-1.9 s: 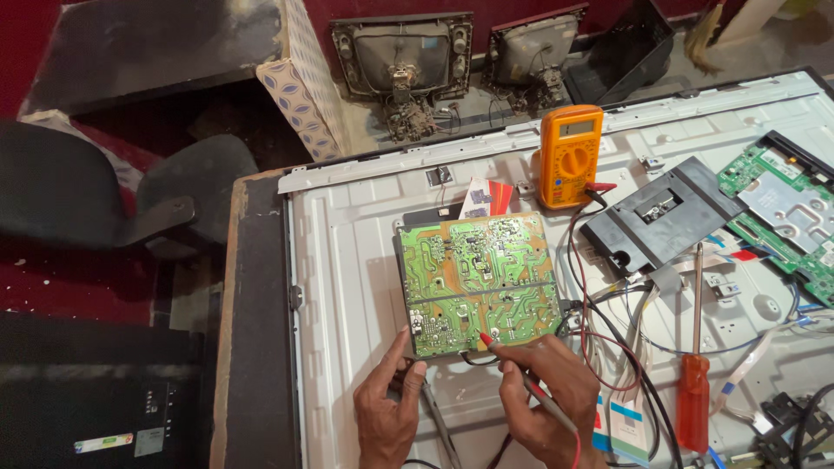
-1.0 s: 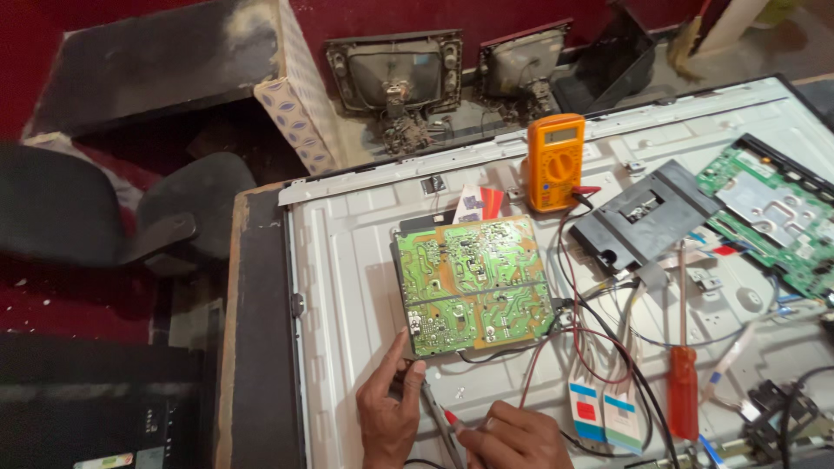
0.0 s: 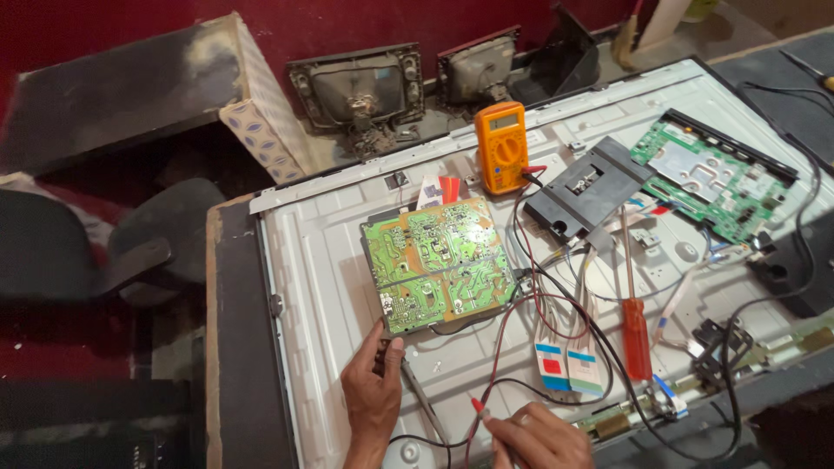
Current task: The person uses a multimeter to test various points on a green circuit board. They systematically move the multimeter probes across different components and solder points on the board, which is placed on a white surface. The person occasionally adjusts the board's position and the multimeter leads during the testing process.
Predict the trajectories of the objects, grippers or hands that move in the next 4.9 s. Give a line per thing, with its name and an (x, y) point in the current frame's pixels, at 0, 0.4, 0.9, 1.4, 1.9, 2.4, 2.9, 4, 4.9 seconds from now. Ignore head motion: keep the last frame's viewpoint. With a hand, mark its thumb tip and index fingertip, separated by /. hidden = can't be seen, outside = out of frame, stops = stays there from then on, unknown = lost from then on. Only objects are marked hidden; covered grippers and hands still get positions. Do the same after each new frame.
red-tipped multimeter probe: (503, 438) (541, 388) (535, 369) (509, 371) (499, 366) (492, 359) (491, 354) (477, 309) (476, 311)
black-tipped multimeter probe: (421, 396) (421, 396) (421, 396) (421, 396) (430, 394) (427, 391) (400, 388) (384, 334) (392, 335)
left hand: (399, 339)/(385, 316) (406, 335)/(387, 310) (409, 333)/(385, 312) (404, 334)/(388, 313) (404, 351)/(398, 346) (409, 382)/(417, 365) (408, 359)/(401, 353) (418, 302)/(411, 285) (422, 305)/(416, 291)
right hand: (501, 431)/(496, 417) (528, 382)/(521, 365) (517, 367)/(509, 351) (495, 368)/(486, 350) (485, 365)/(474, 340) (479, 360)/(468, 331) (476, 354)/(466, 328) (457, 301)/(448, 282) (453, 304)/(446, 285)

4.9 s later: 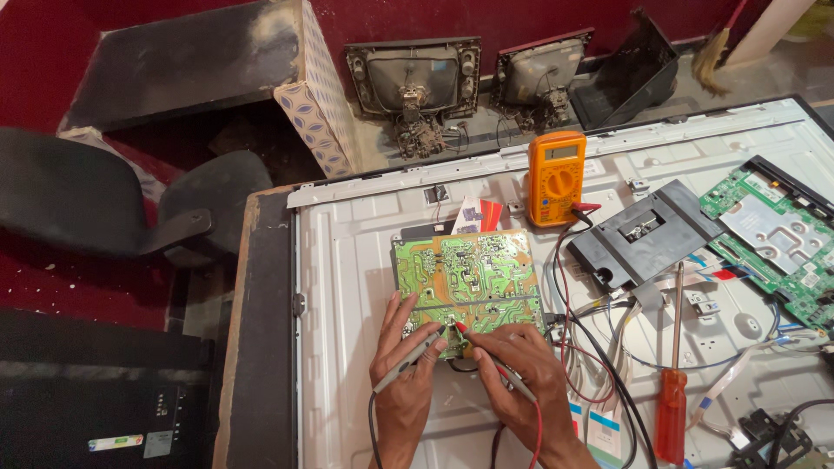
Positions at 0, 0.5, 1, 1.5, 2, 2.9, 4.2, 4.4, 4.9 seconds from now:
red-tipped multimeter probe: (500, 365) (500, 364) (504, 364) (498, 364) (501, 361) (498, 367) (497, 379) (486, 413) (489, 436)
black-tipped multimeter probe: (409, 358) (408, 356) (407, 355) (406, 350) (407, 344) (407, 339) (374, 362) (364, 396) (416, 443)
left hand: (444, 342)/(439, 325) (443, 339)/(441, 324) (443, 338)/(440, 323) (443, 335)/(441, 320) (445, 329)/(441, 317) (446, 323)/(443, 315) (410, 336)/(408, 319) (371, 389)/(384, 362) (389, 359)/(388, 331)
right hand: (477, 351)/(472, 330) (477, 352)/(470, 330) (481, 352)/(474, 330) (479, 355)/(472, 332) (480, 351)/(473, 330) (481, 355)/(473, 331) (480, 370)/(473, 342) (482, 419)/(469, 391) (507, 362)/(543, 285)

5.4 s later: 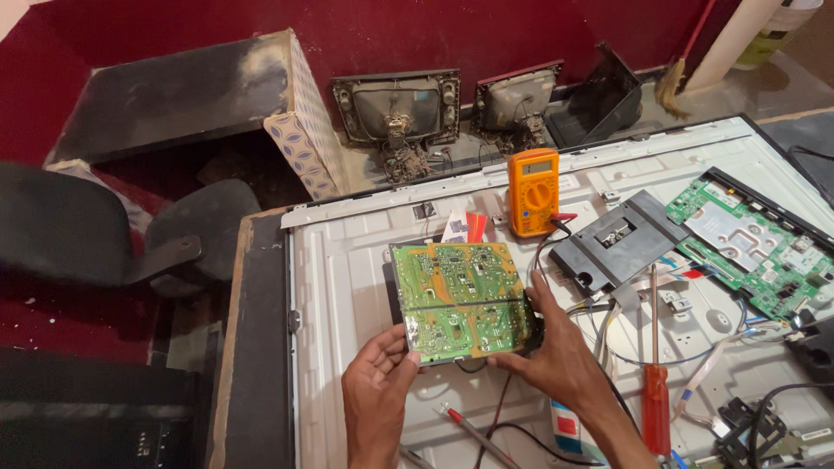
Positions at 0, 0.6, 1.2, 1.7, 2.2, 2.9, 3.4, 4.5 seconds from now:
green and yellow circuit board: (464, 302) (624, 272) (715, 370) (737, 374) (538, 341) (469, 305) (456, 298) (474, 307)
black power cord with plug: (542, 327) (542, 327) (542, 327) (542, 327) (532, 327) (515, 327) hidden (531, 325)
left hand: (415, 353)/(410, 328) (617, 385)/(623, 337) outside outside/(689, 464) (447, 440)/(417, 413) (468, 357)/(457, 300) (542, 346)/(546, 256) (539, 358)/(535, 310)
right hand: (491, 363)/(540, 268) (740, 297)/(687, 240) outside/(797, 313) outside/(822, 322) (610, 294)/(587, 246) (577, 329)/(558, 311) (546, 313)/(529, 304) (573, 322)/(566, 318)

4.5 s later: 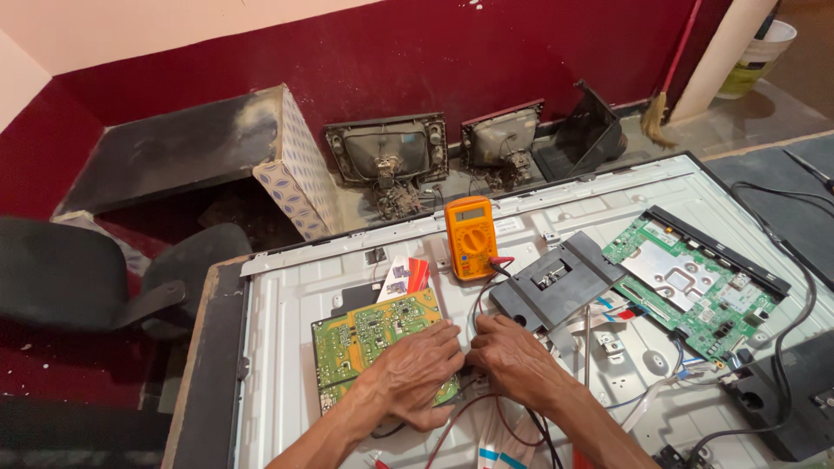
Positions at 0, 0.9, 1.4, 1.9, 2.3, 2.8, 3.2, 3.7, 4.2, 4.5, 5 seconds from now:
black power cord with plug: (472, 371) (471, 372) (475, 369) (480, 367) (495, 352) (505, 348) stops
left hand: (447, 412)/(445, 362) (450, 411)/(446, 364) (453, 411)/(452, 364) (455, 410)/(458, 360) (456, 398)/(459, 349) (466, 393)/(476, 375) (492, 402)/(494, 377) (556, 363)/(558, 364) (550, 360)/(551, 361) (548, 370)/(546, 351) (484, 377)/(480, 352)
right hand: (482, 374)/(477, 369) (483, 372)/(481, 374) (490, 372)/(485, 369) (491, 372)/(489, 374) (516, 363)/(501, 358) (518, 399)/(511, 386) (589, 364)/(588, 346) (593, 355)/(599, 335) (594, 361)/(594, 337) (588, 353)/(586, 335) (549, 357)/(546, 352)

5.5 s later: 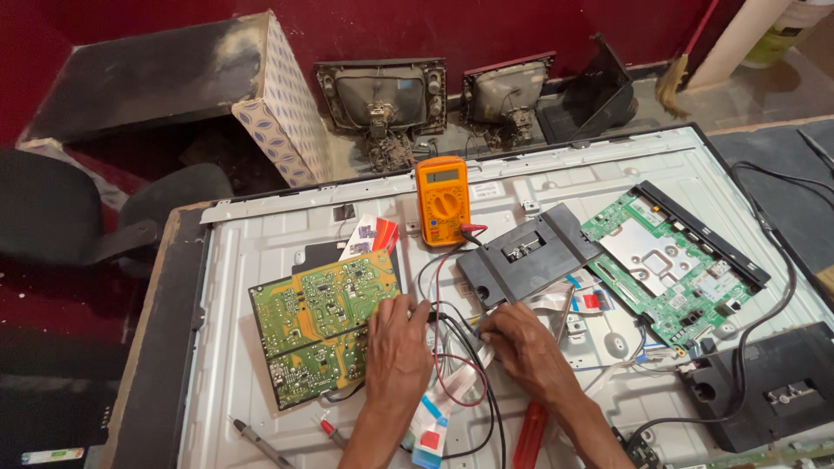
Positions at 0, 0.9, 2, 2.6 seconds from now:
black power cord with plug: (434, 315) (448, 331) (473, 302) (473, 302)
left hand: (417, 333)/(424, 301) (414, 338)/(421, 318) (257, 378)/(252, 358) (257, 364)/(255, 343)
right hand: (490, 341)/(484, 332) (485, 348)/(488, 310) (404, 298)/(406, 289) (396, 287)/(394, 279)

